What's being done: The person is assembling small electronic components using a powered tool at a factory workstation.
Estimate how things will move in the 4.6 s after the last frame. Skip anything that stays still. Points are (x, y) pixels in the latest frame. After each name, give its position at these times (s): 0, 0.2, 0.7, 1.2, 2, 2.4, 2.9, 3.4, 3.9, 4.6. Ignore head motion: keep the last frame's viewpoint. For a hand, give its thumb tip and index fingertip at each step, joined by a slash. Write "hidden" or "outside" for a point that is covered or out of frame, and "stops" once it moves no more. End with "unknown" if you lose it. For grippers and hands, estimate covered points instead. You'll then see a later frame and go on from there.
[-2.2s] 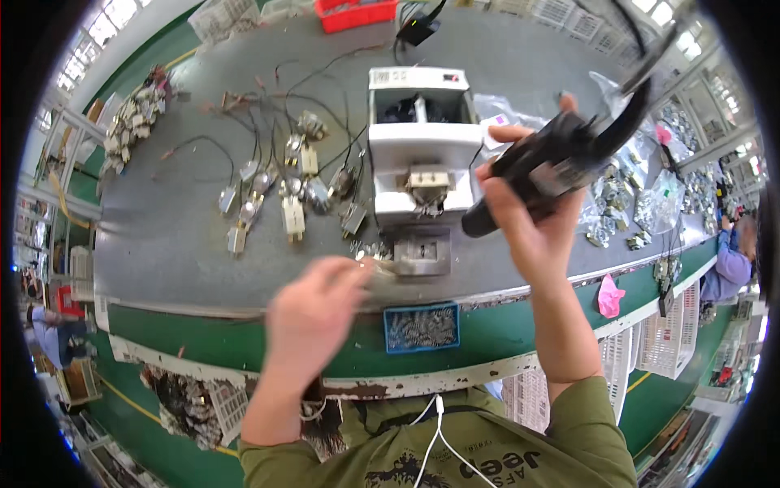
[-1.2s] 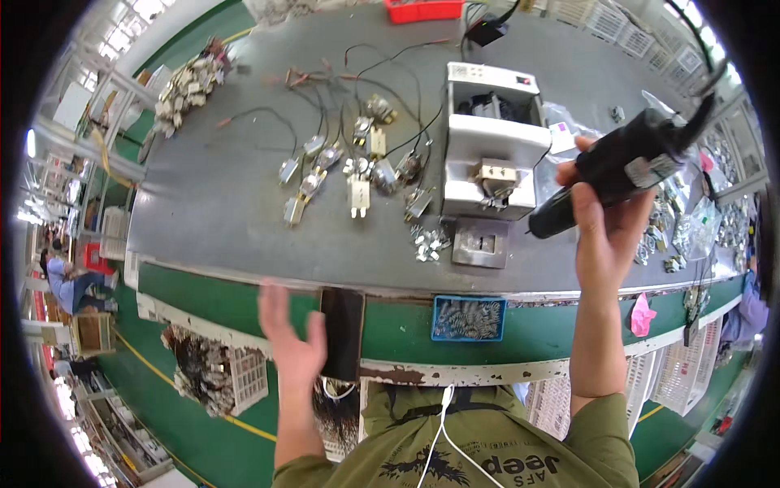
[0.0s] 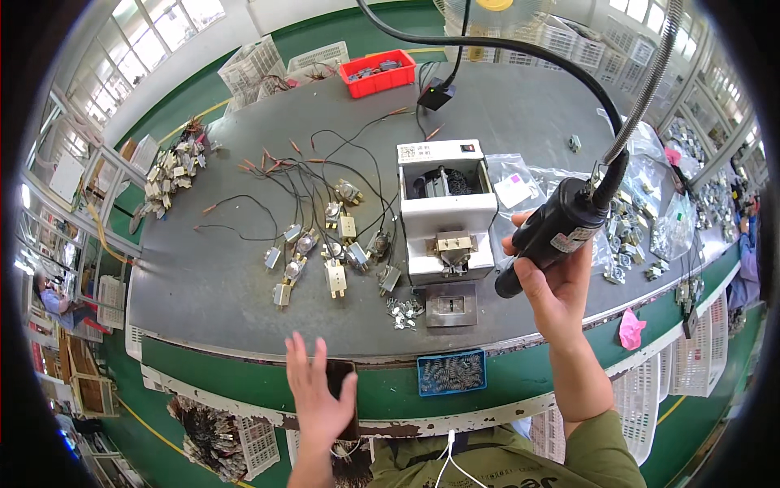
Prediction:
black electric screwdriver: (555, 232) (546, 229) (504, 207) (504, 207) (504, 207) (504, 207) (504, 202) (557, 259) (533, 265) (515, 272)
beige valve body with brass prongs: (336, 278) (336, 278) (439, 356) (438, 333) (437, 304) (446, 304) (457, 304) stops
left hand: (351, 376)/(321, 337) (349, 312)/(337, 272) (412, 386)/(413, 345) (383, 337)/(389, 319) (406, 316)/(404, 308) (430, 319)/(434, 302) (444, 317)/(452, 300) stops
right hand: (519, 265)/(551, 209) (512, 263)/(563, 199) (441, 364)/(424, 328) (504, 334)/(480, 315) (456, 317)/(451, 301) (463, 316)/(456, 301) (461, 232)/(506, 148) (622, 281)/(581, 157) (487, 263)/(571, 181) (460, 274)/(534, 194)

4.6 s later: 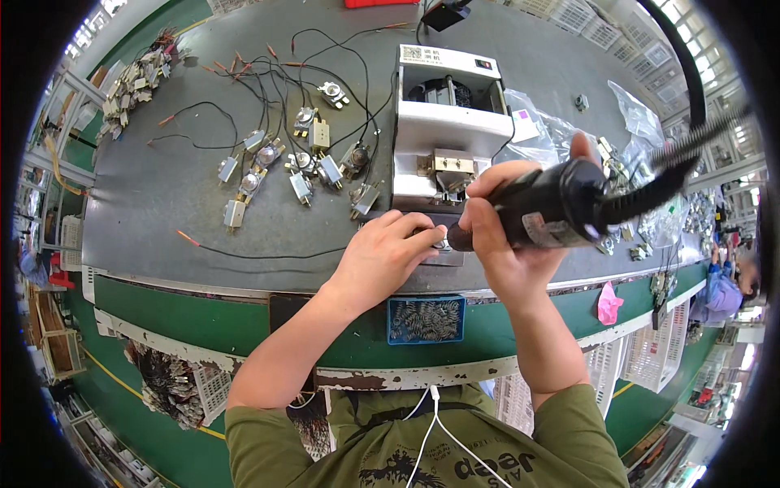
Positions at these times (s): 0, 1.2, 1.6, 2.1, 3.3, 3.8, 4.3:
black electric screwdriver: (536, 210) (615, 245) (613, 252) (552, 212) (523, 192) (523, 190) (523, 214)
left hand: (430, 254)/(440, 233) (444, 247)/(446, 226) (437, 167)/(436, 146) (426, 253)/(430, 227) (431, 253)/(423, 231) stops
right hand: (467, 200)/(574, 124) (634, 242)/(703, 170) (626, 255)/(698, 177) (489, 205)/(623, 123) (452, 184)/(550, 119) (455, 234)/(483, 89) (449, 205)/(565, 113)

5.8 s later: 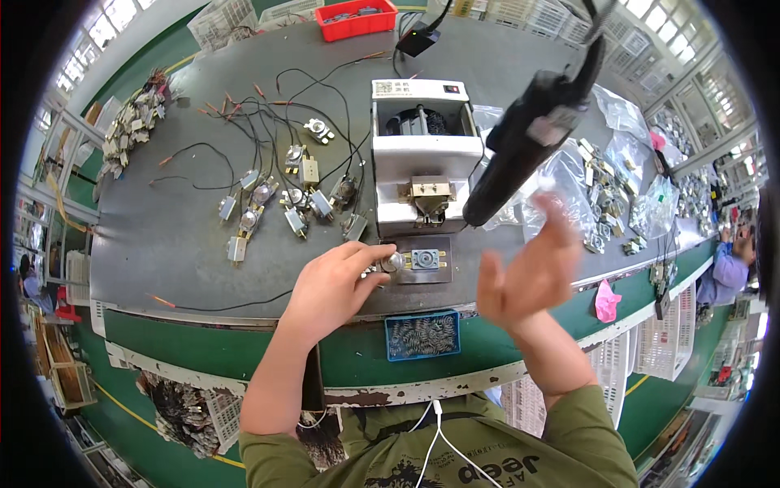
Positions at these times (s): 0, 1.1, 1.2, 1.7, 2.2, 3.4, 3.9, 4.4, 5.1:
round metal cap with black wire: (392, 261) (392, 277) (390, 279) (394, 280) (389, 282) (389, 281) (398, 283) (403, 286) (417, 284)
left hand: (381, 277)/(388, 250) (382, 296)/(388, 267) (379, 297)/(386, 268) (381, 294)/(388, 267) (379, 297)/(385, 271) (378, 296)/(384, 269) (385, 300)/(394, 272) (390, 302)/(400, 275) (405, 300)/(413, 271)
right hand: (465, 241)/(547, 209) (565, 231)/(571, 222) (567, 233)/(572, 222) (429, 338)/(427, 329) (404, 345)/(407, 339) (410, 349)/(407, 343) (441, 266)/(438, 256) (436, 279)/(434, 260) (437, 292)/(437, 248)

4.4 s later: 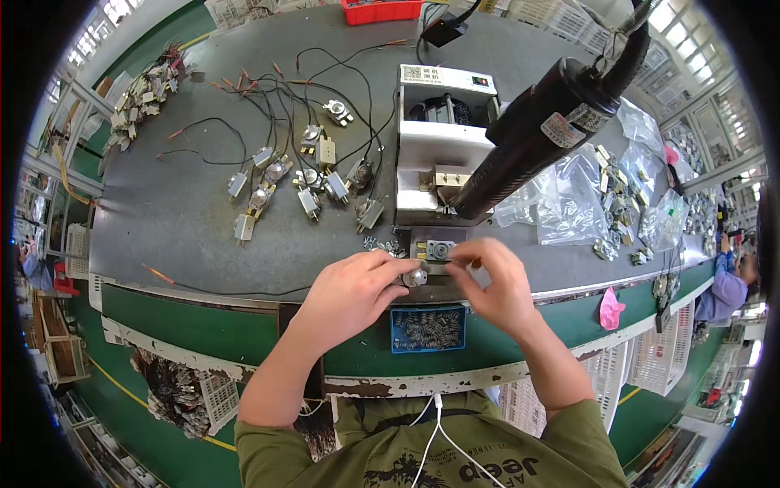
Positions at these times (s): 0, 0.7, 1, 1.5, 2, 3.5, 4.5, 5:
black electric screwdriver: (539, 132) (539, 132) (524, 127) (554, 176) (561, 225) (527, 209) (510, 205) (501, 202)
round metal cap with black wire: (416, 277) (431, 276) (436, 250) (440, 251) (441, 251) (445, 249) hidden hidden
left hand: (401, 293)/(414, 265) (417, 292)/(428, 263) (426, 264)/(435, 240) (433, 266)/(438, 242) (436, 265)/(440, 240) (440, 264)/(431, 245) stops
right hand: (449, 273)/(450, 253) (450, 285)/(455, 240) (468, 169)/(543, 86) (649, 267)/(561, 83) (511, 260)/(604, 106) (469, 207)/(562, 117) (427, 216)/(516, 109) (424, 216)/(505, 111)

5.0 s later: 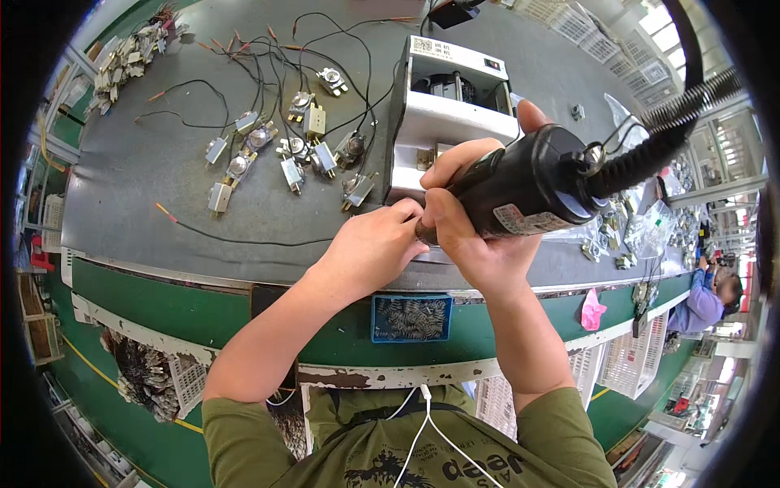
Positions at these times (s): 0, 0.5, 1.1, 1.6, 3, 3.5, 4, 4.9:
black electric screwdriver: (512, 189) (506, 183) (589, 153) (582, 154) (562, 214) (555, 218) (546, 200) (564, 216)
beige valve body with brass prongs: hidden hidden (437, 239) (439, 239) (436, 237) (436, 238) (437, 238) (152, 381)
left hand: (423, 249)/(417, 228) (421, 252)/(419, 230) (423, 252)/(433, 226) (425, 252)/(434, 226) (427, 252)/(432, 226) (427, 252)/(433, 225) (425, 253)/(431, 226) (165, 372)/(153, 366)
right hand: (430, 195)/(531, 95) (428, 188)/(539, 87) (541, 125)/(632, 92) (525, 121)/(632, 100) (508, 193)/(611, 146) (489, 203)/(599, 134) (486, 200)/(576, 125) (576, 189)/(611, 137)

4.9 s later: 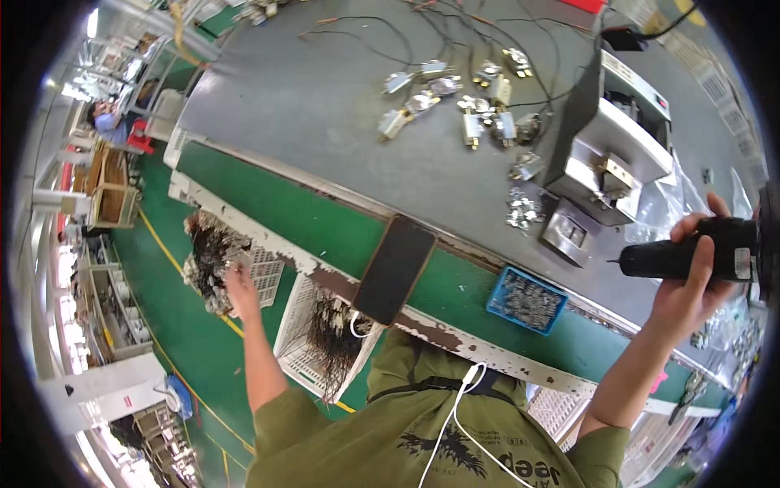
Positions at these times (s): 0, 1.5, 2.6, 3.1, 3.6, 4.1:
black electric screwdriver: (695, 254) (709, 179) (709, 179) (709, 179) (716, 197) (731, 249)
silver valve component with black wire: (472, 129) (553, 306) (547, 226) (555, 230) (564, 240) (566, 239)
left hand: (249, 265)/(240, 255) (505, 204)/(541, 166) (508, 224)/(517, 212) (534, 235)/(550, 219) (558, 244)/(574, 235) (561, 248)/(575, 235)
right hand: (705, 239)/(737, 208) (553, 314)/(565, 254) (570, 253)/(576, 232) (576, 254)/(581, 237) (672, 183)/(725, 145) unknown

